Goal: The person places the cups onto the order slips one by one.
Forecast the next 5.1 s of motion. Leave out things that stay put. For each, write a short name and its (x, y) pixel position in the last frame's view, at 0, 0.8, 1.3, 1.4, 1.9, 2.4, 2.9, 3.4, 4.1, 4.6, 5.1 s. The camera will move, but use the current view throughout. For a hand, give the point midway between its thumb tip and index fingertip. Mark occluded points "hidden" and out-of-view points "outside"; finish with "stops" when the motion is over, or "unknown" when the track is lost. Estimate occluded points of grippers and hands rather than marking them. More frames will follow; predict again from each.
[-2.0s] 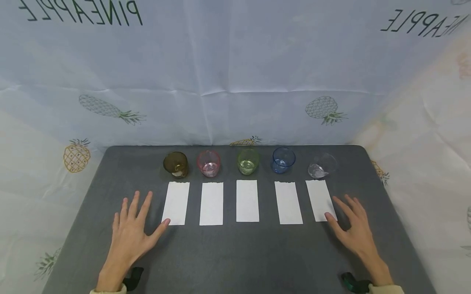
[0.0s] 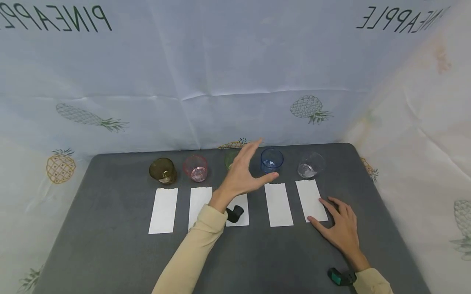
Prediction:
clear plastic cup: (311, 165) (311, 165) (311, 165) (311, 165) (311, 165) (311, 165) (313, 164) (313, 163) (326, 166) (321, 178) (318, 192)
left hand: (269, 156) (306, 158) (315, 160) (314, 160) (313, 163) (311, 161) (312, 162) (314, 161) (327, 166) (321, 179) (319, 192)

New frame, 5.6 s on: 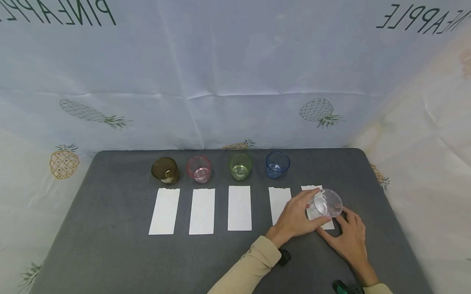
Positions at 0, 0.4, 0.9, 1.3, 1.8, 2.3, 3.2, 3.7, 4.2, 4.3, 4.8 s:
left hand: (328, 206) (327, 205) (328, 203) (329, 203) (328, 203) (328, 200) (297, 180) (281, 169) (280, 166) stops
right hand: (326, 223) (327, 222) (326, 222) (326, 223) (326, 223) (333, 227) (309, 230) (292, 224) (289, 223) stops

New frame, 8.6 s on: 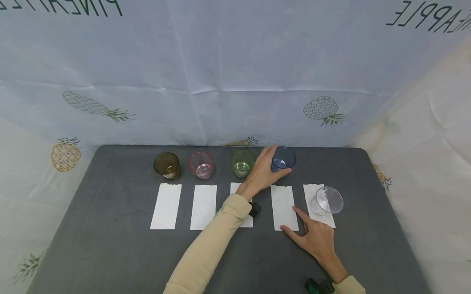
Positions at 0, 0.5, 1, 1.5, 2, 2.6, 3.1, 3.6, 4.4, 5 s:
blue glass cup: (283, 160) (287, 163) (291, 170) (295, 179) (293, 188) (291, 197) (288, 201) stops
left hand: (285, 157) (290, 161) (296, 170) (299, 180) (298, 189) (296, 199) (293, 201) stops

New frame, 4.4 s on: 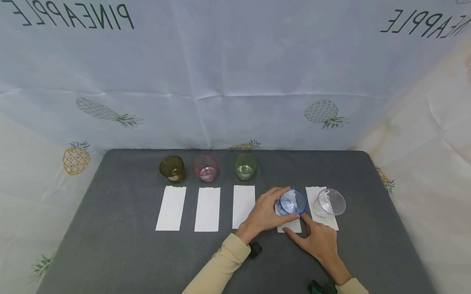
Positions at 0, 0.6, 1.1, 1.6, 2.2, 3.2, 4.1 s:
left hand: (296, 203) (296, 204) (296, 204) (293, 197) (271, 176) (251, 163) (249, 163)
right hand: (293, 228) (293, 228) (297, 233) (291, 235) (267, 228) (247, 216) (247, 217)

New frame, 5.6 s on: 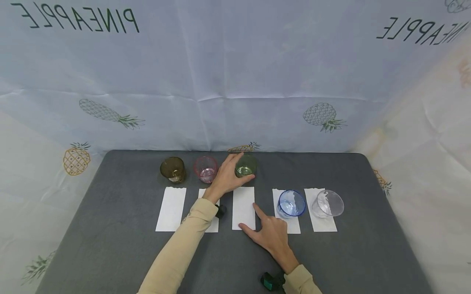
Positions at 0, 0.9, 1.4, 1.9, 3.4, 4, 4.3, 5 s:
green glass cup: (246, 167) (246, 168) (245, 174) (246, 184) (245, 199) stops
left hand: (248, 165) (250, 164) (249, 173) (250, 184) (249, 199) stops

